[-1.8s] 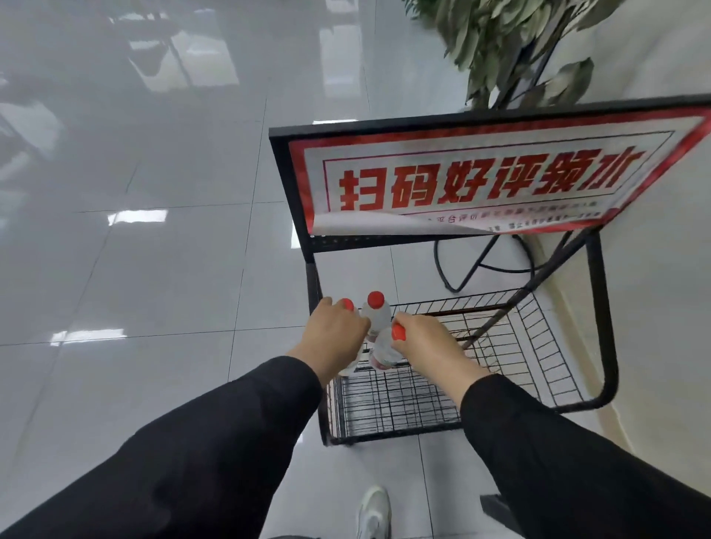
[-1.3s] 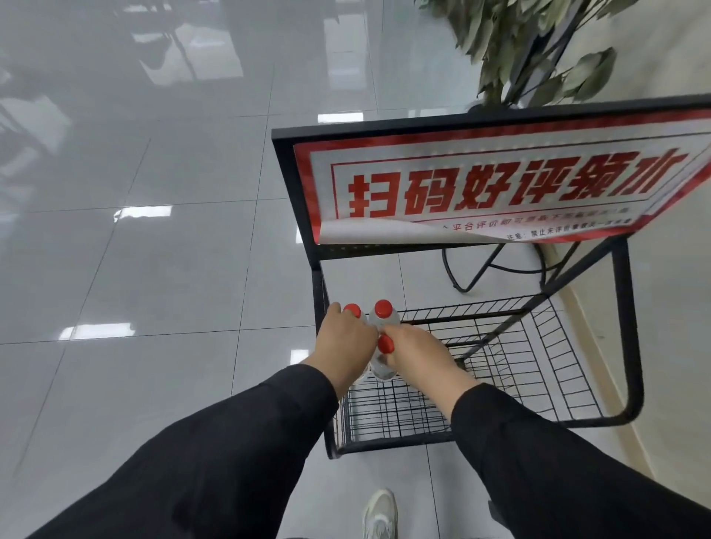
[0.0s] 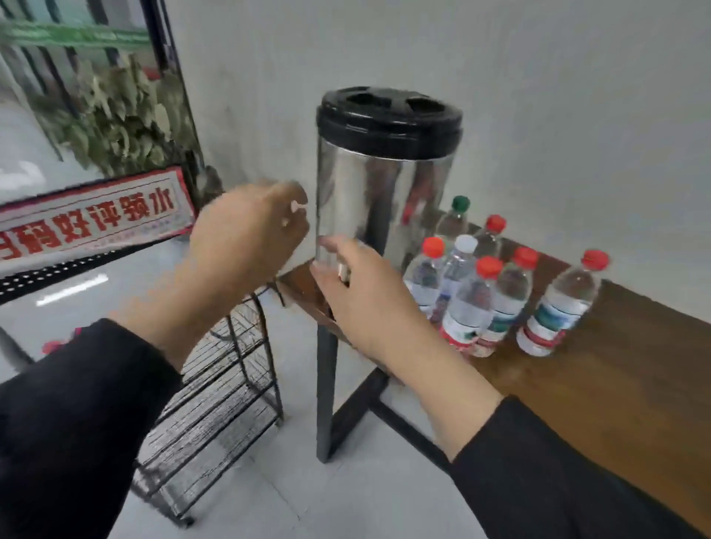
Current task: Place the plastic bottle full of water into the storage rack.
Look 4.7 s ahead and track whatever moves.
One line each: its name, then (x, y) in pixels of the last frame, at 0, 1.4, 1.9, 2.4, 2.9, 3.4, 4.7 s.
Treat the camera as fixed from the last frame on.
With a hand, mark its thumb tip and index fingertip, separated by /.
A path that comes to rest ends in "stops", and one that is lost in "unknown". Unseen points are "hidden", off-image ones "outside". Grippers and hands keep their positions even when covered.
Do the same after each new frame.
red-capped water bottle: (469, 310) (485, 347) (305, 407) (91, 394) (87, 376) (94, 395) hidden
red-capped water bottle: (505, 303) (527, 323) (354, 358) (150, 367) (127, 364) (126, 382) (128, 390)
left hand: (301, 205)/(302, 203) (510, 289)/(492, 278) (321, 348)/(297, 332) (84, 358)/(65, 349) (63, 356)/(66, 346) (65, 368)/(72, 365) (148, 248)/(152, 243)
right hand: (317, 256)/(318, 232) (531, 275)/(542, 272) (331, 319)/(346, 304) (128, 337)/(135, 325) (115, 343)/(111, 337) (101, 357)/(100, 356) (168, 293)/(174, 288)

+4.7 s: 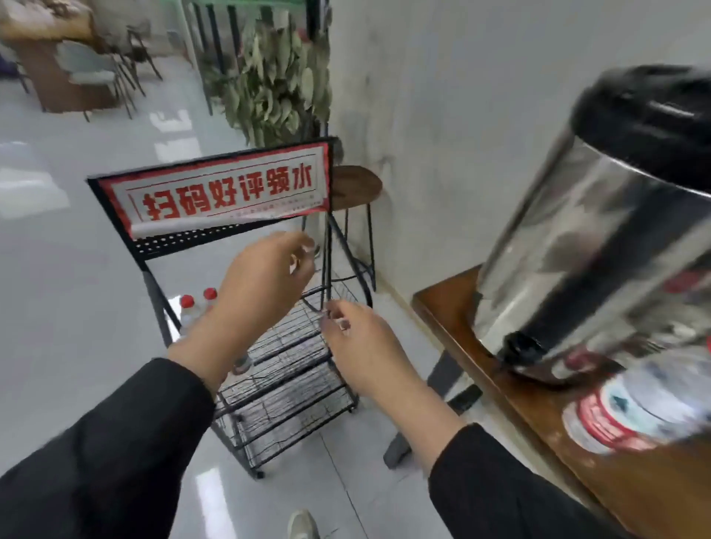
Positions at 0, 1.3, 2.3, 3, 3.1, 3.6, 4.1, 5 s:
red-capped water bottle: (633, 406) (633, 409) (258, 358) (258, 303) (259, 305) (262, 314) (260, 311) (255, 303)
red-capped water bottle: hidden outside (322, 373) (277, 289) (276, 291) stops
left hand: (311, 255)/(314, 247) outside (265, 303)/(230, 307) (245, 265)/(239, 262) (245, 270)/(241, 267) (252, 280)/(249, 278) (247, 281)/(246, 274) (337, 203)/(335, 187)
right hand: (322, 313)/(325, 303) outside (313, 326)/(335, 318) (273, 273)/(276, 269) (272, 276)/(274, 272) (264, 277)/(269, 273) (261, 278)/(269, 264) (368, 210)/(378, 191)

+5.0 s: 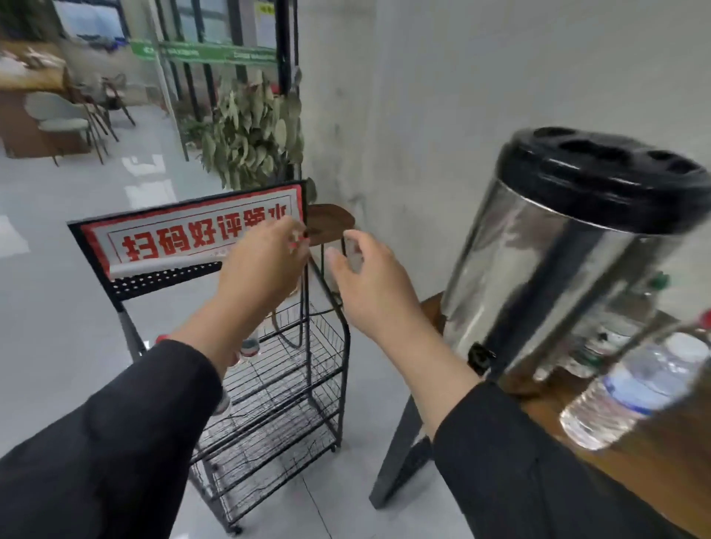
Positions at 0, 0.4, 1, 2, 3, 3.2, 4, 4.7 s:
white-capped blue-label water bottle: (635, 391) (635, 391) (635, 403) (279, 364) (237, 356) (235, 363) (235, 358) (234, 354)
red-capped water bottle: outside outside outside (380, 368) (258, 337) (254, 343) stops
left hand: (308, 238)/(306, 224) outside outside/(694, 338) (306, 296)/(278, 277) (226, 321)/(228, 315) (223, 326)/(229, 319) (237, 311)/(234, 307) (329, 221)/(323, 222)
right hand: (334, 243)/(343, 227) outside outside (356, 291)/(378, 285) (256, 318)/(255, 313) (250, 324)/(250, 319) (247, 312)/(258, 303) (334, 210)/(345, 212)

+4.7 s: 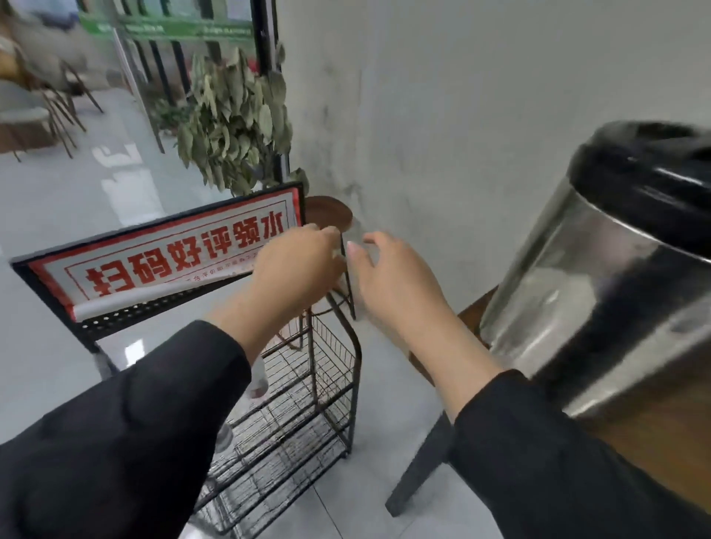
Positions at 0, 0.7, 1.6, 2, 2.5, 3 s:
green-capped water bottle: outside outside outside hidden (233, 458) (207, 397)
left hand: (341, 247)/(333, 247) outside outside/(699, 409) (437, 462)/(389, 414) (133, 425)/(125, 413) (134, 370)/(131, 360)
right hand: (352, 240)/(362, 236) outside outside outside (253, 391)/(261, 379) (232, 388)/(226, 375)

